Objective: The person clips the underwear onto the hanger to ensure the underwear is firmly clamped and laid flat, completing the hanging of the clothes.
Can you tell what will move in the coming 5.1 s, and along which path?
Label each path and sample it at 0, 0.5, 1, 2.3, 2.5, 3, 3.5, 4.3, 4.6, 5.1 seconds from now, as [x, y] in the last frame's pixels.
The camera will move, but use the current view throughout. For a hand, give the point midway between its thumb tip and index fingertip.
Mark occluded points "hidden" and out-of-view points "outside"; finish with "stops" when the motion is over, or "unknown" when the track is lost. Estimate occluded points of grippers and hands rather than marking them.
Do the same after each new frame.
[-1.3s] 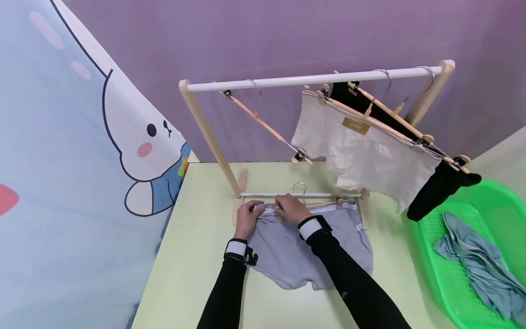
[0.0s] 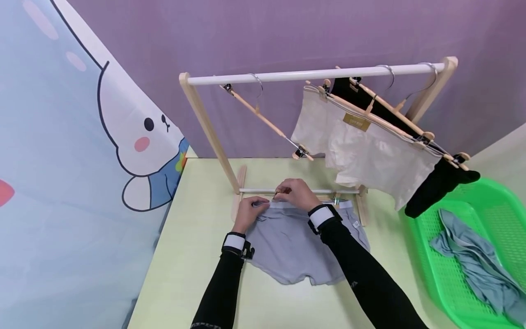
light gray boxer briefs: [302, 242] [303, 243] [304, 243] [303, 244] [304, 242] [303, 241] [302, 241] [299, 241] [304, 234] [331, 192]
wooden clip hanger: [316, 199] [318, 200] [320, 201] [305, 203] [299, 200] [301, 199] [301, 201] [299, 204] [304, 196] [324, 165]
left hand: [267, 204] [266, 201] [265, 200] [261, 203] [260, 202] [234, 188] [229, 166] stops
right hand: [274, 196] [273, 195] [273, 193] [279, 195] [304, 191] [339, 200] [335, 207] [329, 216] [337, 206] [369, 191]

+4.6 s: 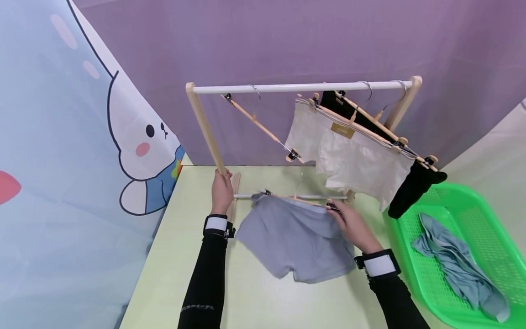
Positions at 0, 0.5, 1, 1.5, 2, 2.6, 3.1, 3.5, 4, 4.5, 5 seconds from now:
light gray boxer briefs: [296, 238] [320, 196] [329, 176] [318, 170] [314, 165] [319, 163] [324, 162] stops
wooden clip hanger: [296, 200] [314, 170] [328, 135] [312, 126] [316, 124] stops
teal boxer briefs: [456, 262] [456, 262] [456, 262] [456, 262] [456, 262] [456, 262] [456, 262] [456, 262] [440, 245] [440, 250] [454, 249]
left hand: [226, 173] [226, 173] [226, 173] [226, 173] [227, 184] [243, 207] [292, 223] [354, 249] [409, 266] [418, 270] [420, 272]
right hand: [326, 208] [354, 190] [370, 165] [349, 152] [347, 168] [347, 217] [407, 238] [456, 238] [437, 252] [440, 252] [466, 233]

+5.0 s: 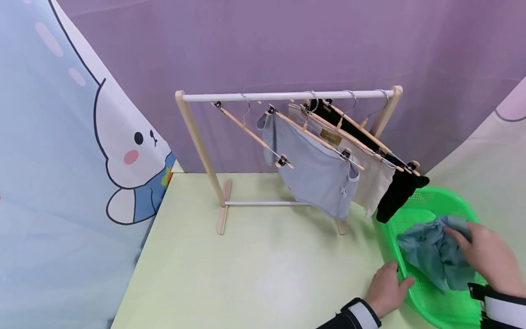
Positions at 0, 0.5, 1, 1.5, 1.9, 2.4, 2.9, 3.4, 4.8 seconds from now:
teal boxer briefs: [438, 250] [381, 250] [346, 262] [343, 270] [330, 262] [298, 254] [288, 263] stops
right hand: [449, 234] [390, 223] [349, 253] [334, 260] [332, 250] [350, 256] [329, 224] [302, 200] [281, 159]

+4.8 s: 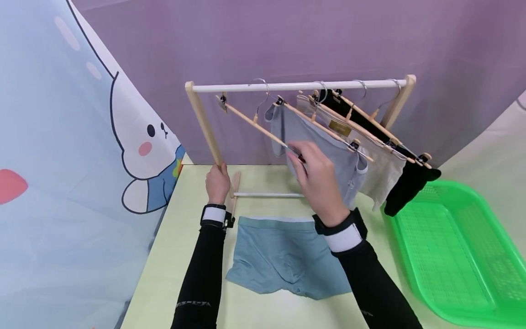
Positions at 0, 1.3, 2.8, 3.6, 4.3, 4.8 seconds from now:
teal boxer briefs: [289, 256] [289, 256] [289, 256] [289, 256] [303, 253] [305, 251]
wooden clip hanger: [256, 125] [287, 208] [283, 208] stops
left hand: [223, 166] [228, 184] [310, 208] [323, 200] [315, 194] [313, 195]
right hand: [287, 151] [313, 216] [322, 202] [327, 211] [323, 221] [324, 211]

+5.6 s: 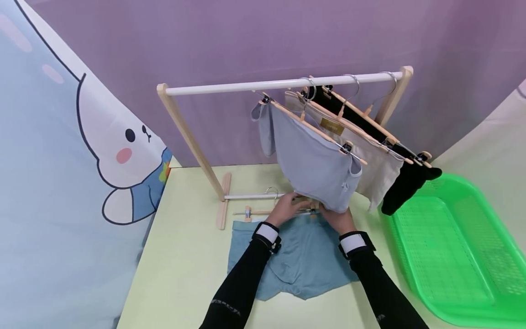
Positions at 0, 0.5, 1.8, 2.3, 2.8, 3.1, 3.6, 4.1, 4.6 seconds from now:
teal boxer briefs: [299, 256] [284, 256] [279, 257] [281, 257] [281, 256] [282, 256] [282, 256] [280, 259] [279, 261]
wooden clip hanger: [274, 211] [270, 213] [275, 216] [275, 214] [276, 216] [278, 217] [274, 215] [275, 222] [274, 224]
left hand: [306, 198] [247, 203] [239, 221] [239, 218] [240, 217] [240, 218] [229, 215] [208, 173] [211, 165]
right hand: [319, 204] [270, 202] [242, 210] [242, 208] [243, 211] [252, 208] [312, 218] [313, 235] [311, 231]

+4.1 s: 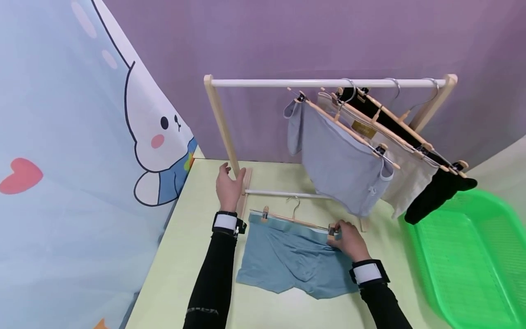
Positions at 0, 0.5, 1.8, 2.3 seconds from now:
teal boxer briefs: [296, 257] [295, 258] [312, 186] [305, 166]
wooden clip hanger: [294, 220] [293, 222] [305, 149] [300, 122]
right hand: [331, 237] [329, 232] [350, 197] [340, 165]

